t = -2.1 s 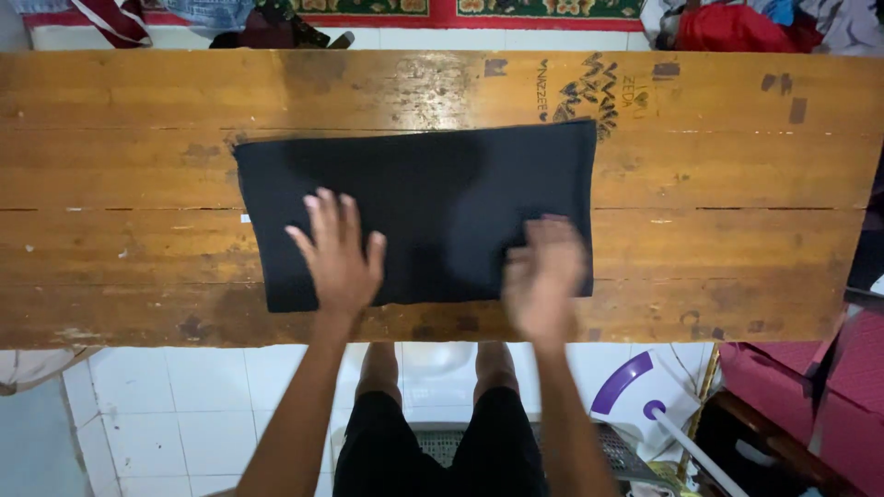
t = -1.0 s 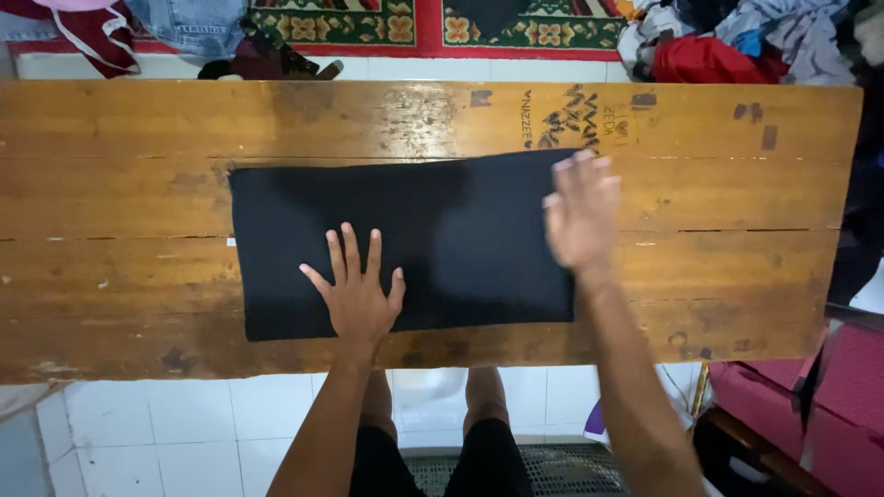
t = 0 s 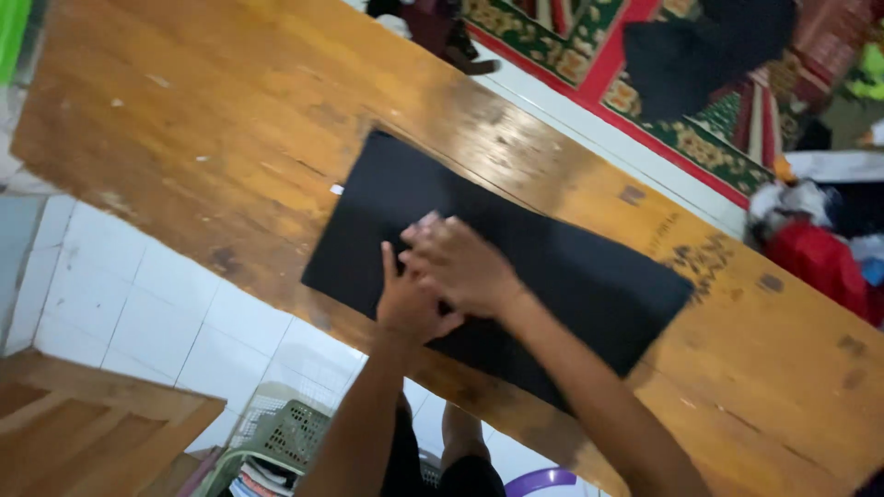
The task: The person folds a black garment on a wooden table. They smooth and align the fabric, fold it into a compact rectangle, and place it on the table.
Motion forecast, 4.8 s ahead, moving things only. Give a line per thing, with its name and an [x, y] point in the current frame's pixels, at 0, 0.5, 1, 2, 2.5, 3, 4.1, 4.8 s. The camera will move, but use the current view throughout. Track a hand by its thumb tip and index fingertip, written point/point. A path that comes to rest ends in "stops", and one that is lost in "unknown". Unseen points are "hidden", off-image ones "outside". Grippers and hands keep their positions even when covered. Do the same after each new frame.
black garment: [486, 276] [486, 276] [486, 276] [515, 307] [518, 304] [514, 319] [569, 392] [571, 360]
left hand: [457, 305]/[452, 262] [470, 312]/[463, 272] [473, 312]/[472, 262] [444, 283]/[451, 247] [385, 285]/[368, 238] [360, 311]/[344, 300] [491, 481]/[525, 442] [470, 406]/[503, 378]
right hand: [427, 285]/[416, 253] [399, 252]/[369, 221] [475, 282]/[488, 246] [541, 364]/[573, 346] [583, 385]/[627, 371] [560, 413]/[605, 395] [625, 400]/[635, 386] [607, 407]/[622, 398]

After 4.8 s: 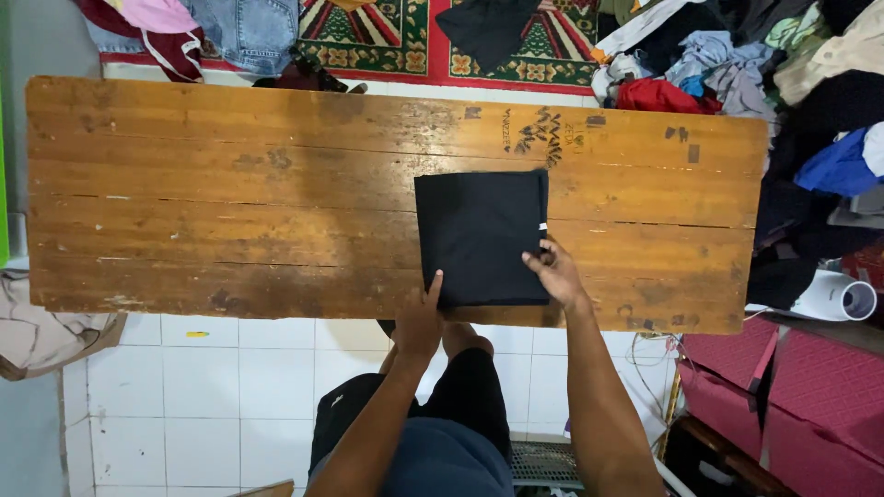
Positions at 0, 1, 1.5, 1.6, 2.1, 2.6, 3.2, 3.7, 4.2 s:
black garment: [483, 237] [486, 253] [484, 246] [489, 247] [474, 220] [466, 218] [467, 240] [462, 250] [470, 271]
left hand: [435, 311]/[439, 272] [444, 264]/[435, 228] [453, 273]/[441, 220] [446, 274]/[446, 228] [449, 237]/[438, 188] [420, 303]/[423, 262] [412, 289]/[413, 282] [417, 300]/[405, 265] [428, 263]/[419, 250]
right hand: [527, 254]/[540, 245] [532, 244]/[543, 248] [481, 250]/[484, 229] [440, 264]/[434, 238] [531, 208]/[553, 180] [481, 283]/[493, 252] [493, 312]/[500, 290] [513, 291]/[509, 276] [516, 279]/[515, 272]

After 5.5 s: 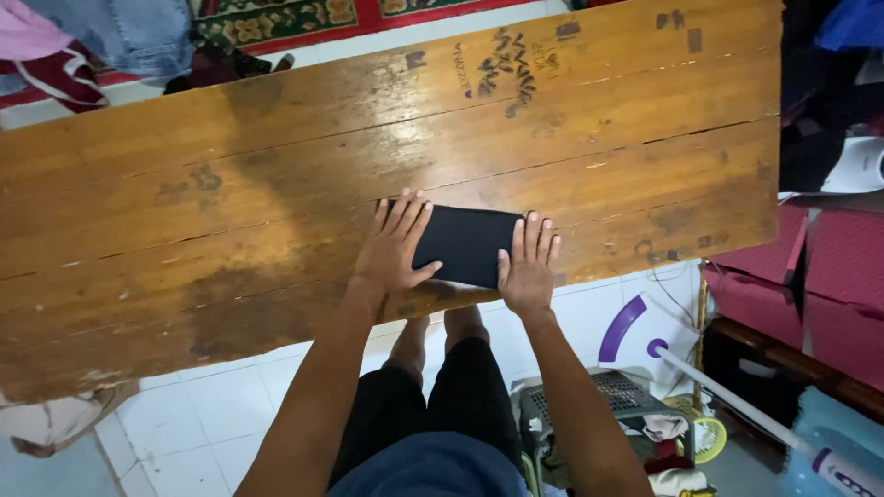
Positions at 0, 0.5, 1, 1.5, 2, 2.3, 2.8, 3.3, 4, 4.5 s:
black garment: [467, 246] [435, 262] [419, 254] [427, 254] [429, 242] [423, 253] [393, 267] [293, 340] [298, 414] [257, 428]
left hand: [438, 266]/[430, 206] [381, 261]/[382, 242] [365, 316]/[368, 309] [407, 275]/[401, 235] [434, 275]/[402, 227] [384, 249]/[365, 226] [378, 317]/[376, 310] outside/[314, 473] outside/[208, 446] outside/[241, 451]
right hand: [499, 254]/[518, 221] [485, 255]/[486, 231] [480, 284]/[485, 280] [406, 266]/[394, 236] [472, 245]/[485, 211] [422, 258]/[406, 216] [427, 261]/[417, 256] [446, 289]/[392, 285] [361, 387]/[330, 338] [266, 397]/[240, 400]

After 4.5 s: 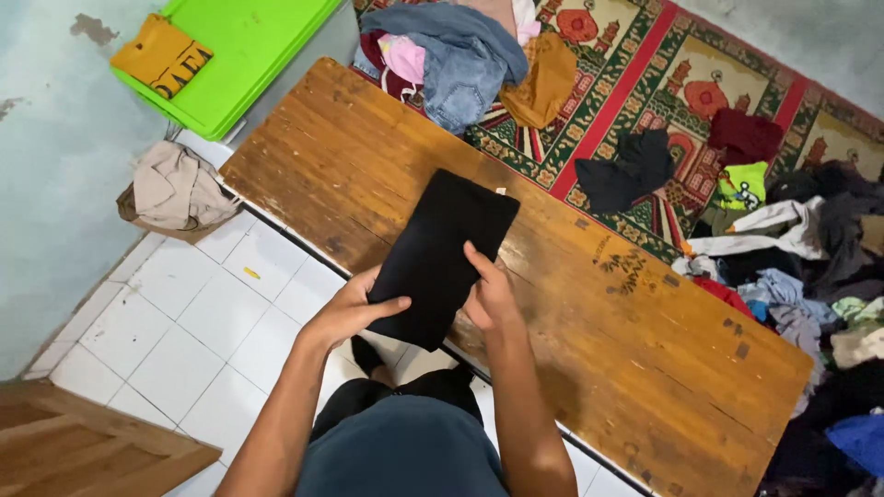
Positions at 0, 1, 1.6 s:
black garment: [442, 258] [183, 155] [208, 127]
left hand: [404, 302]/[406, 266] [147, 209]/[143, 197] [193, 176]/[178, 170]
right hand: [467, 249]/[460, 238] [227, 125]/[228, 113] [249, 93]/[245, 82]

